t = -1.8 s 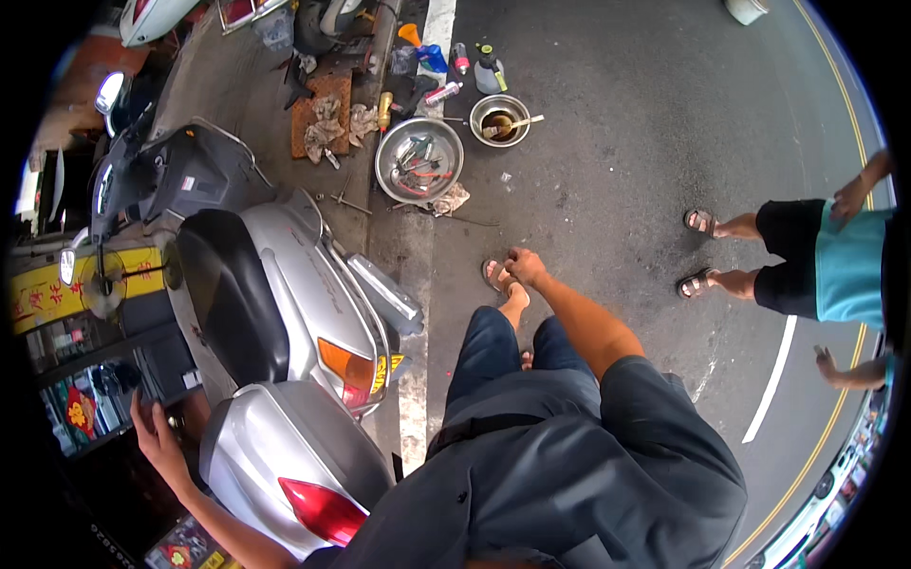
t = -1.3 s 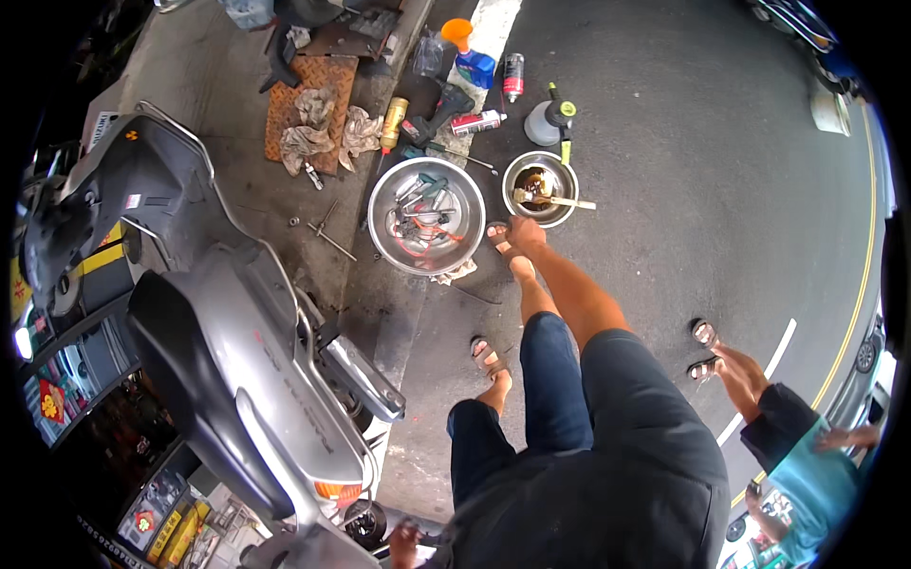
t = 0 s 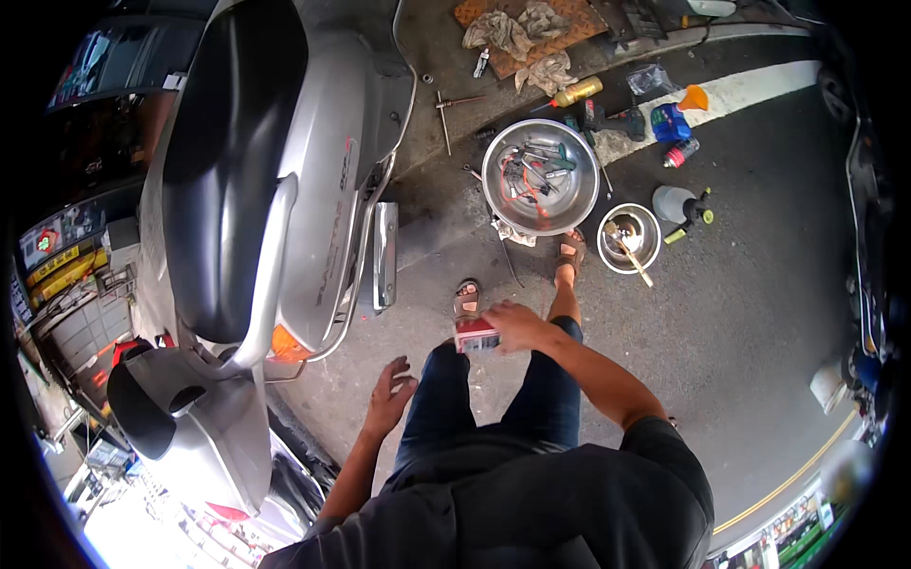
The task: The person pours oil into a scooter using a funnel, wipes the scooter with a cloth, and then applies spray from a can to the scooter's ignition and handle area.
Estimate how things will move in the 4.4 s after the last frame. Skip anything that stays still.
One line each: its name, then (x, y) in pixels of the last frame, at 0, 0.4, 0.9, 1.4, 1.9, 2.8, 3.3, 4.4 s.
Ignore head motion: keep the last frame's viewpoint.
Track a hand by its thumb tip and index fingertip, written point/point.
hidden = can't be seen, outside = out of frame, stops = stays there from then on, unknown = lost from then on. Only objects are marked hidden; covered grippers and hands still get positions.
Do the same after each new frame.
red and white aerosol spray can with straw: (480, 334) (369, 439) (361, 488) (277, 426) (290, 389) (254, 316) (318, 317) (326, 252)
left hand: (413, 382)/(403, 358) (371, 412)/(365, 394) (351, 454)/(363, 453) (261, 435)/(270, 430) (194, 362)/(202, 358) (203, 261)/(208, 256) (240, 335)/(236, 358) (192, 324)/(164, 345)
right hand: (501, 350)/(485, 317) (397, 430)/(385, 401) (384, 483)/(408, 464) (275, 404)/(288, 389) (315, 376)/(314, 372) (278, 311)/(296, 313) (333, 321)/(350, 336) (325, 258)/(341, 268)

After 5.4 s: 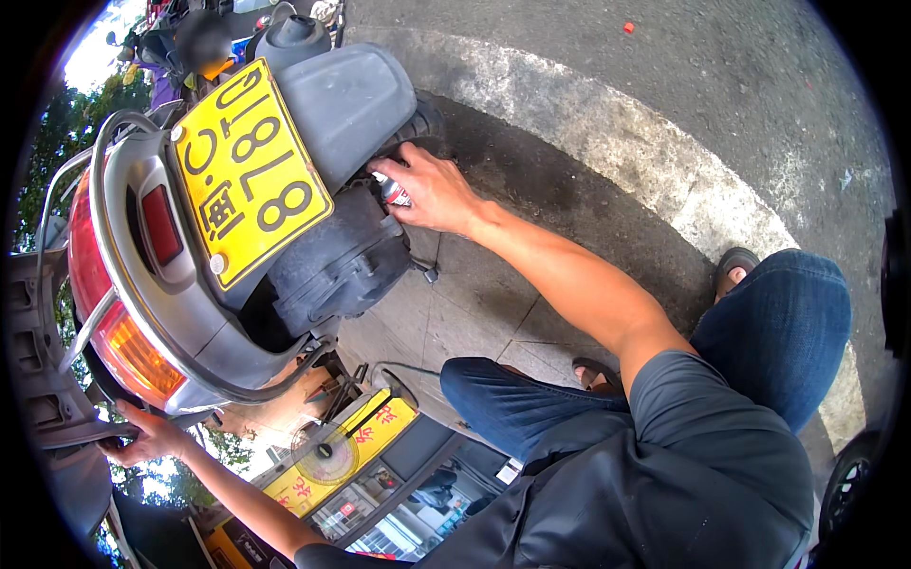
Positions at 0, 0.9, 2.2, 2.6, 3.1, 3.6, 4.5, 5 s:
left hand: (117, 393)/(102, 435) (115, 388)/(99, 431) (167, 509)/(135, 474) unknown

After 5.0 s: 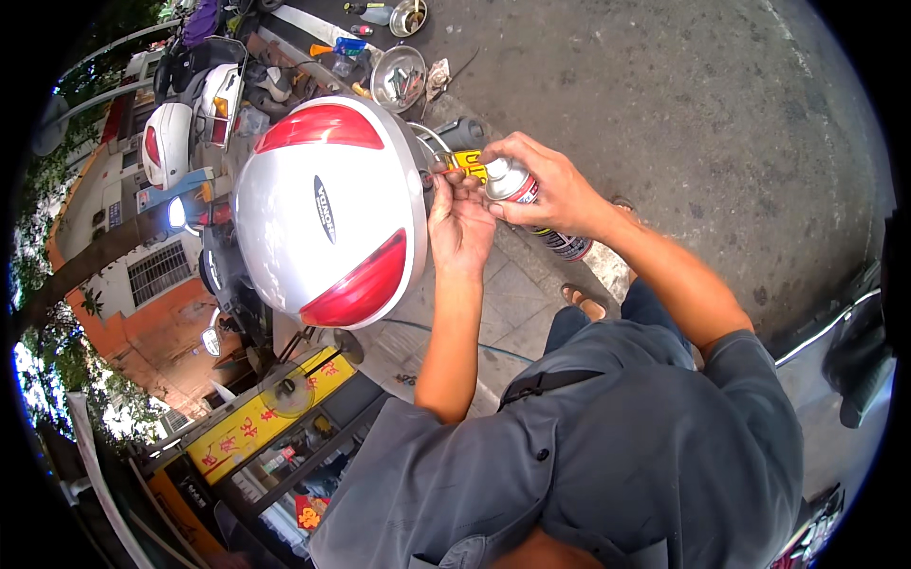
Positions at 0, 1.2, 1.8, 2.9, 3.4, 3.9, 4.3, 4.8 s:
red and white aerosol spray can with straw: (537, 208) (452, 332) (345, 314) (247, 297) (243, 298) (267, 275) (271, 263) (304, 286)
left hand: (432, 179)/(440, 167) (445, 375)/(451, 370) (268, 332)/(259, 336) (242, 290)/(229, 302) (244, 292)/(229, 304) (241, 296)/(229, 307) (291, 266)/(284, 256) (306, 290)/(306, 283)
right hand: (502, 208)/(488, 156) (444, 336)/(427, 319) (337, 313)/(326, 299) (242, 298)/(234, 286) (245, 304)/(235, 294) (264, 277)/(258, 264) (260, 268)/(258, 253) (260, 228)/(256, 225)

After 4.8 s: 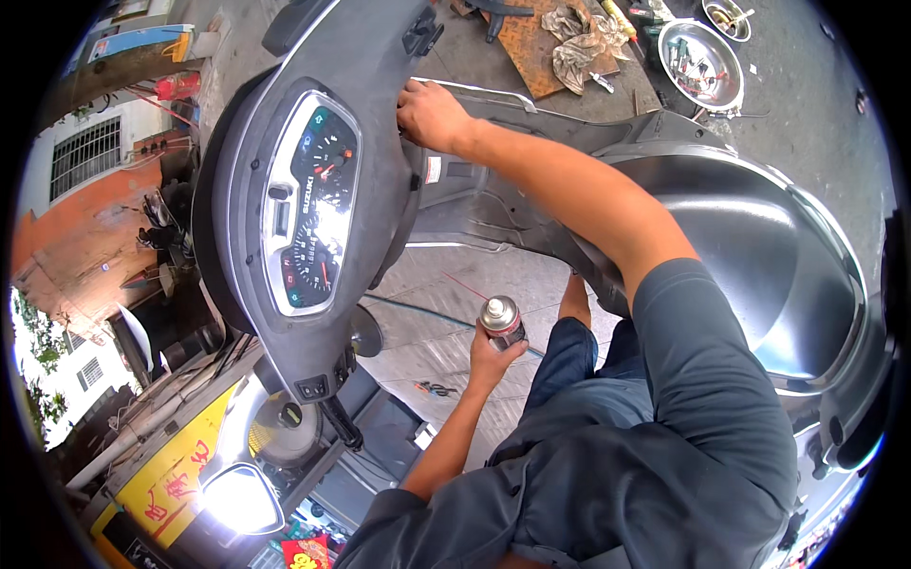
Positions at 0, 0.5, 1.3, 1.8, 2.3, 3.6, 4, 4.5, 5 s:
red and white aerosol spray can with straw: (503, 324) (517, 273) (537, 208) (483, 158) (466, 152) (460, 156) (462, 159) (480, 182) (514, 339)
scooter keys: (597, 192) (721, 241) (787, 298) stops
left hand: (525, 342)/(499, 314) (540, 303)/(516, 264) (568, 239)/(531, 188) (402, 133)/(414, 120) (394, 127)/(404, 117) (451, 249)/(460, 244) (442, 308)/(450, 305) (400, 336)/(404, 330) (307, 329)/(337, 314)
right hand: (403, 131)/(391, 118) (722, 242)/(726, 233) (539, 238)/(546, 152) (458, 159)/(459, 107) (450, 159)/(439, 111) (427, 163)/(414, 120) (433, 165)/(420, 122) (457, 177)/(463, 122) (500, 323)/(542, 283)

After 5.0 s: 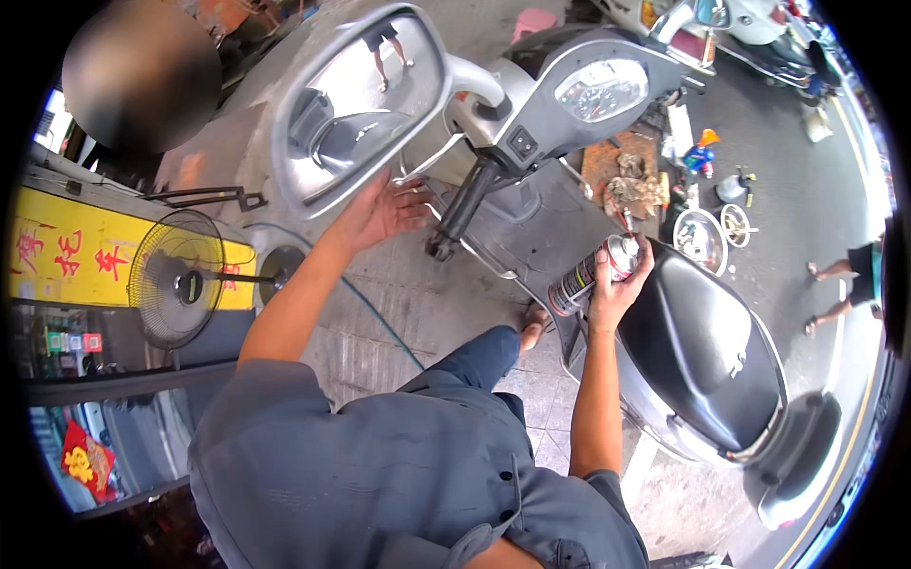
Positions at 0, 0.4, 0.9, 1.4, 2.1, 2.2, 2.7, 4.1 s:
red and white aerosol spray can with straw: (591, 277) (530, 315) (478, 224) (494, 208) (500, 200) (495, 201) (504, 223) (544, 474)
left hand: (392, 171)/(424, 186) (442, 152)/(522, 194) (462, 157)/(517, 193) (470, 162)/(512, 187) (475, 172)/(512, 186) (466, 169)/(511, 187) (490, 178)/(539, 194) (608, 322)/(606, 335)
right hand: (598, 253)/(640, 238) (511, 314)/(535, 265) (478, 241)/(467, 177) (496, 220)/(472, 162) (503, 215)/(474, 160) (499, 215)/(471, 159) (503, 231)/(484, 174) (541, 455)/(583, 445)

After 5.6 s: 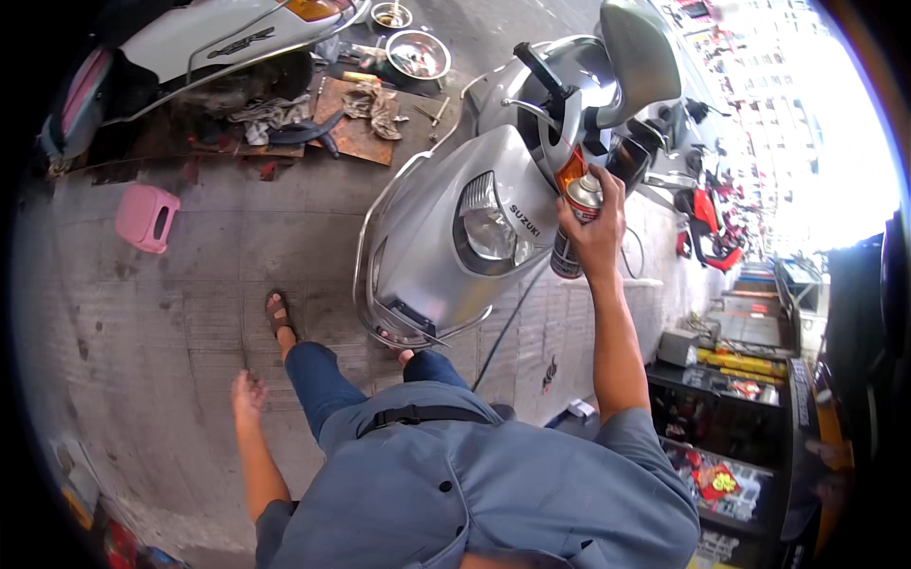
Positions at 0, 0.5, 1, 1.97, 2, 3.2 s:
red and white aerosol spray can with straw: (575, 226) (566, 217) (566, 207) (419, 231) (393, 233) (313, 327)
left hand: (241, 370)/(245, 369) (200, 373)/(206, 374) (188, 349)/(194, 350) (180, 356)/(187, 359) (178, 357)/(185, 360) (173, 327)/(172, 324)
right hand: (565, 201)/(596, 166) (550, 188)/(566, 151) (549, 181)/(563, 146) (409, 217)/(445, 185) (383, 224)/(415, 194) (310, 319)/(311, 307)

